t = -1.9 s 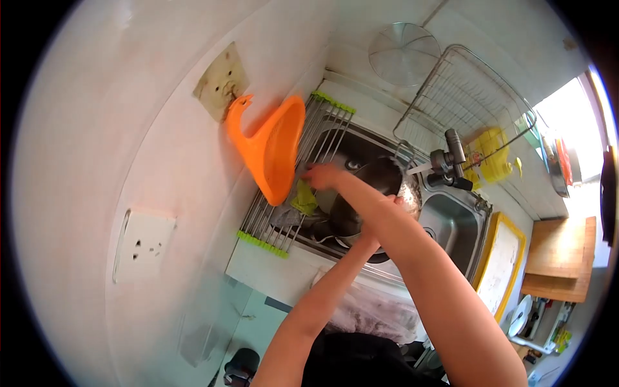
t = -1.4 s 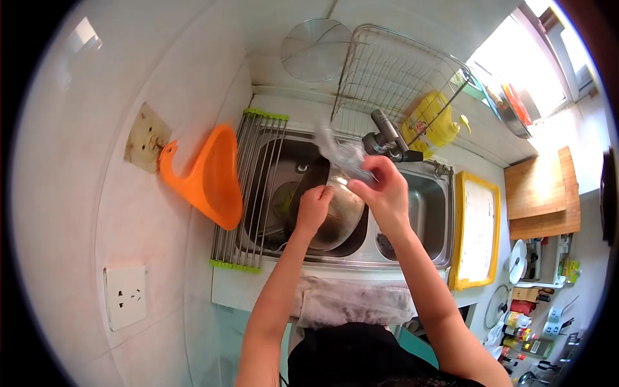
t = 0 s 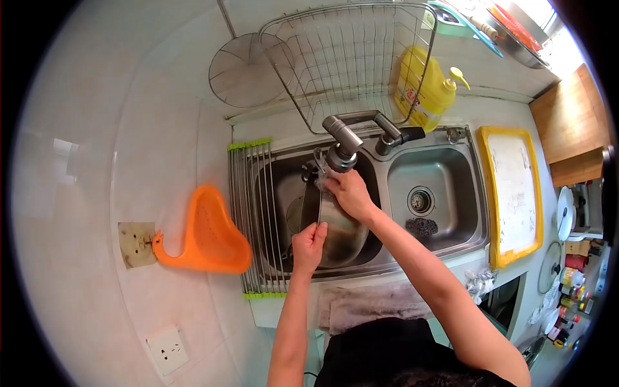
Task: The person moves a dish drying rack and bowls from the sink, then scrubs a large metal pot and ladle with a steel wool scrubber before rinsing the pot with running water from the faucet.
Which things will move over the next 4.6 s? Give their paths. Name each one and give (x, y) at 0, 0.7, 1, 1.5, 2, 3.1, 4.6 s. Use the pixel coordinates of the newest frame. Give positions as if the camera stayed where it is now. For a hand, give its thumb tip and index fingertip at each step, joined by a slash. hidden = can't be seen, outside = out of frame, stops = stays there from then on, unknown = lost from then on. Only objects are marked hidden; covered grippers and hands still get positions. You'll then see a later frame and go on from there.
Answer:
gray mesh dishcloth: (325, 177) (332, 180) (326, 178) (329, 178) (337, 180) (335, 179) (313, 207)
left hand: (325, 223)/(320, 235) (314, 220)/(320, 218) (316, 211)/(321, 221) (322, 197)/(323, 204) (316, 186)/(324, 196) (317, 200)/(319, 209) (330, 236)/(329, 218)
right hand: (328, 183)/(330, 175) (331, 214)/(325, 198) (326, 192)/(333, 178) (334, 197)/(319, 192) (334, 195)/(336, 177) (348, 179)/(345, 163) (323, 208)/(320, 199)

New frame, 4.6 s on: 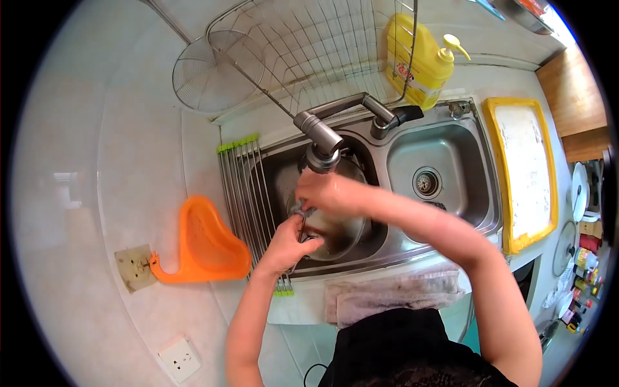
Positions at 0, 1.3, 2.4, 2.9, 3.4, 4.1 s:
large stainless steel pot: (331, 215) (330, 211) (320, 212) (312, 203) (319, 204) (315, 217)
gray mesh dishcloth: (303, 209) (299, 211) (319, 201) (325, 199) (311, 181) (339, 158)
left hand: (321, 241)/(320, 220) (313, 227)/(316, 229) (279, 232)/(288, 229) (263, 220)/(275, 213) (267, 225)/(281, 216) (263, 231)/(277, 227)
right hand: (312, 211)/(307, 202) (310, 213)/(315, 209) (323, 211)/(324, 182) (329, 213)/(326, 184) (315, 184)/(307, 164) (337, 163)/(323, 151)

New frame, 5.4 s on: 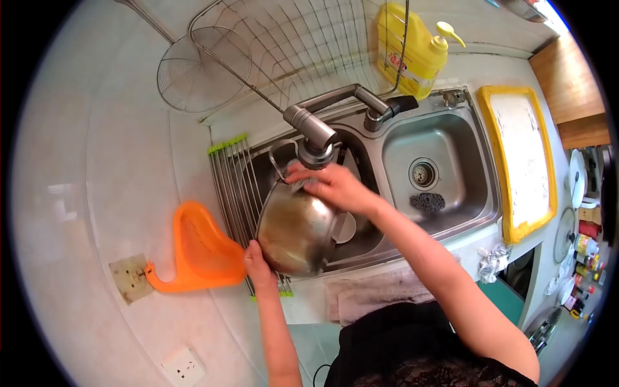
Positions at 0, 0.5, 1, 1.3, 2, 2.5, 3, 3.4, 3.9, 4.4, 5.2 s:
large stainless steel pot: (298, 226) (302, 209) (310, 207) (309, 191) (318, 222) (327, 217) (318, 219) (324, 210) (330, 211) (340, 229) (387, 258)
gray mesh dishcloth: (302, 183) (322, 176) (339, 170) (368, 182) (280, 191) (355, 167) hidden hidden hidden hidden hidden
left hand: (253, 241)/(266, 238) (246, 235)/(263, 221) (255, 234)/(272, 220) (258, 224)/(274, 205) (302, 196)/(316, 198) (317, 238)/(321, 228) (370, 252)/(362, 253) (279, 251)/(273, 241) (293, 272)/(302, 258) (297, 286)/(304, 276) (314, 288)/(317, 276)
right hand: (307, 190)/(295, 177) (333, 157)/(326, 145) (352, 180)/(342, 164) (374, 183)/(359, 180) (299, 188)/(283, 177) (356, 171)/(357, 164) (364, 216)/(366, 203) (379, 218)/(375, 186) (401, 140)/(406, 127) (392, 148)/(386, 134) (467, 202)/(459, 186)

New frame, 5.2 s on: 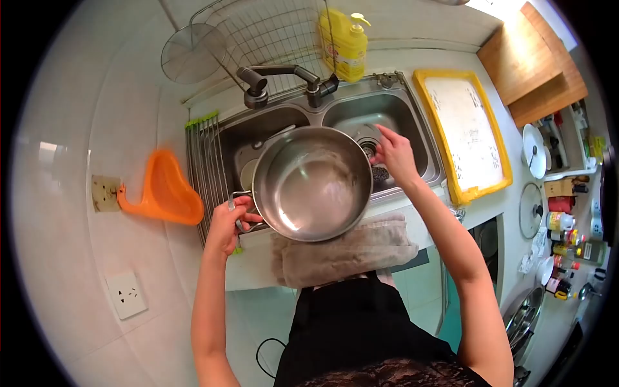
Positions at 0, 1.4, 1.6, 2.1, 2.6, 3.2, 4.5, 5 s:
large stainless steel pot: (312, 184) (363, 148) (369, 138) (374, 139) (379, 145) (385, 150) (257, 203) (253, 201)
left hand: (246, 204)/(252, 199) (351, 69)/(351, 70) (330, 65)/(335, 70) (305, 86)/(307, 90) (306, 94)/(305, 94) (295, 102)/(300, 97) (226, 265)/(231, 256) (227, 268)/(231, 259)
right hand: (383, 136)/(375, 127) (402, 142)/(394, 139) (400, 157)/(410, 155) (417, 161)/(420, 150) (423, 155)/(426, 152) (445, 134)/(444, 137) (363, 236)/(358, 225) (321, 259)/(302, 246)

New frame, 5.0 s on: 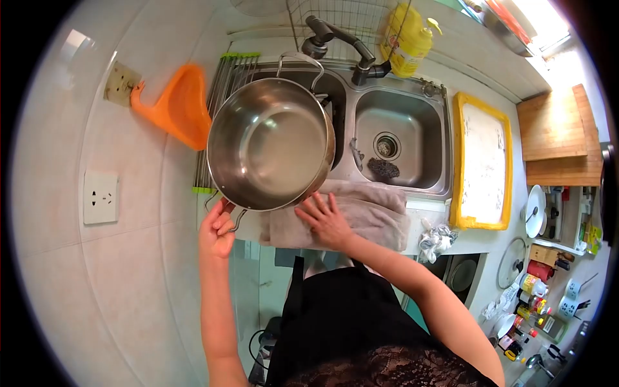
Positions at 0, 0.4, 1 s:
large stainless steel pot: (271, 144) (303, 142) (309, 138)
swivel metal faucet: (322, 32) (322, 32) (354, 64)
left hand: (218, 203)/(225, 195) (246, 186)/(252, 180) (254, 180)/(258, 173)
right hand: (313, 229)/(300, 208) (401, 141)/(394, 137) (379, 84)/(354, 60)

